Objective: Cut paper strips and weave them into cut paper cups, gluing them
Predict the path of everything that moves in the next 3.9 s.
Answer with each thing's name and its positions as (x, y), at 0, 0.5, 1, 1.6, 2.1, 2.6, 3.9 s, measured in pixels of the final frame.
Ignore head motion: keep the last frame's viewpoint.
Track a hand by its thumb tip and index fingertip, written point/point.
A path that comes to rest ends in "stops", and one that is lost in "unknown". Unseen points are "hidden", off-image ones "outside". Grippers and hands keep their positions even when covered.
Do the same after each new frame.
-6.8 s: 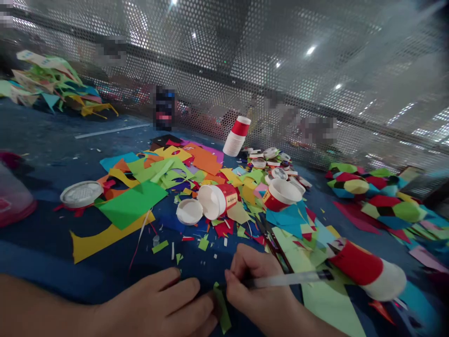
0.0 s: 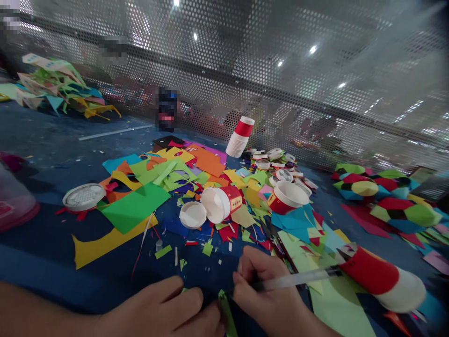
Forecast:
white pen with black tip: (298, 278) (309, 261) (268, 251) (262, 261) (256, 270) (276, 297) (333, 251)
light green paper strip with drawn dots: hidden (210, 313) (215, 313) (214, 286) (220, 284) stops
right hand: (234, 274)/(251, 286) (264, 225)/(261, 225) (270, 225)/(249, 210) (247, 284)/(242, 273) (252, 239)/(246, 239) (262, 248)/(257, 257) (301, 218)/(283, 211)

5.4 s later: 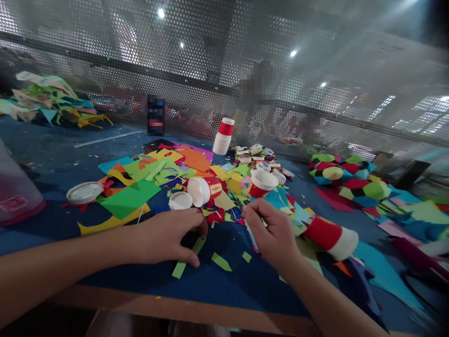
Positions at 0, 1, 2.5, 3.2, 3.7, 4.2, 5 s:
white pen with black tip: (250, 234) hidden hidden (256, 256) stops
light green paper strip with drawn dots: (198, 246) (203, 249) (205, 238) (280, 219) (234, 244) stops
white cut-off paper cup bottom: (180, 201) (180, 201) (191, 237) (194, 235) (198, 237) stops
left hand: (198, 266)/(201, 238) (198, 251)/(206, 252) (177, 254)/(208, 209) (174, 245)/(206, 224) (166, 194)/(181, 190) (155, 209)/(156, 193) (166, 215)/(169, 209)
right hand: (245, 207)/(248, 222) (215, 248)/(212, 248) (223, 246)/(215, 247) (281, 204)/(283, 215) (240, 229)/(240, 238) (236, 212)/(237, 214) (247, 208)/(248, 213)

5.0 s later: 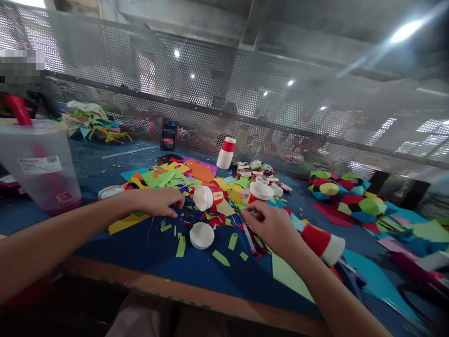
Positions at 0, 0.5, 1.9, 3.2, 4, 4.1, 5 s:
dark blue paper strip: (178, 210) (187, 201) (209, 200) (212, 200) (219, 220) (220, 221) (220, 225)
black scissors: (257, 242) hidden (254, 238) (239, 238) (230, 245) (230, 245) (229, 240)
left hand: (175, 216)/(177, 212) (192, 200)/(189, 195) (204, 200)/(202, 195) (216, 208)/(215, 204) (221, 221)/(217, 224) (222, 224)/(219, 225) (227, 229)/(223, 232)
right hand: (244, 211)/(245, 217) (234, 218)/(234, 222) (259, 227)/(255, 224) (240, 231)/(227, 236) (231, 234)/(222, 247) (230, 234)/(224, 250) (226, 236)/(217, 247)

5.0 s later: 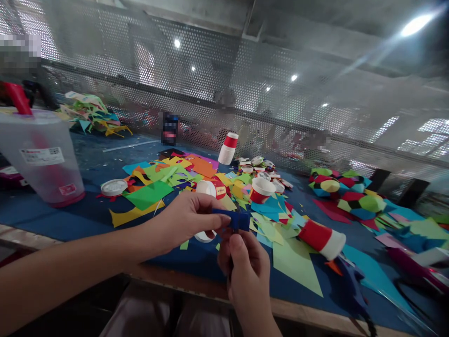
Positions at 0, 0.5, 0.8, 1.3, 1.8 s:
dark blue paper strip: (227, 218) (218, 212) (205, 215) (210, 230) (208, 230)
black scissors: (234, 234) (274, 222) (290, 230) (276, 234) (271, 240)
left hand: (233, 222)/(229, 226) (222, 214)/(218, 205) (210, 212)/(215, 210) (210, 227)/(214, 227) (207, 223)/(209, 225)
right hand: (231, 230)/(222, 241) (268, 219)/(257, 218) (277, 220)/(281, 224) (265, 225)/(271, 233) (262, 232)/(264, 221)

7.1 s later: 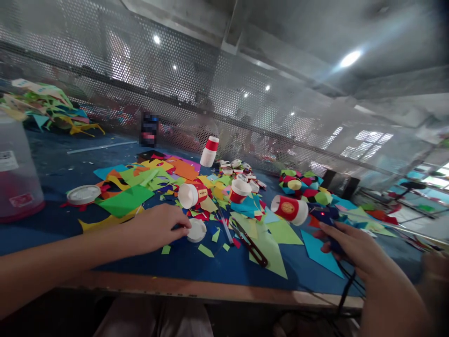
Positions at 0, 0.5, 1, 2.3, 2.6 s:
dark blue hot glue gun: (329, 223) (309, 218) (307, 220) (249, 225) (252, 228)
red and white paper cup with paper decorations: (290, 209) (269, 203) (153, 193) (101, 219) (101, 219)
left hand: (187, 228)/(190, 231) (268, 225)/(269, 173) (152, 212)/(168, 177) (71, 191)/(83, 164) (143, 228)/(150, 219)
right hand: (315, 223)/(317, 228) (297, 222)/(298, 229) (299, 233)/(302, 232) (237, 230)/(233, 233) (237, 236)/(230, 237)

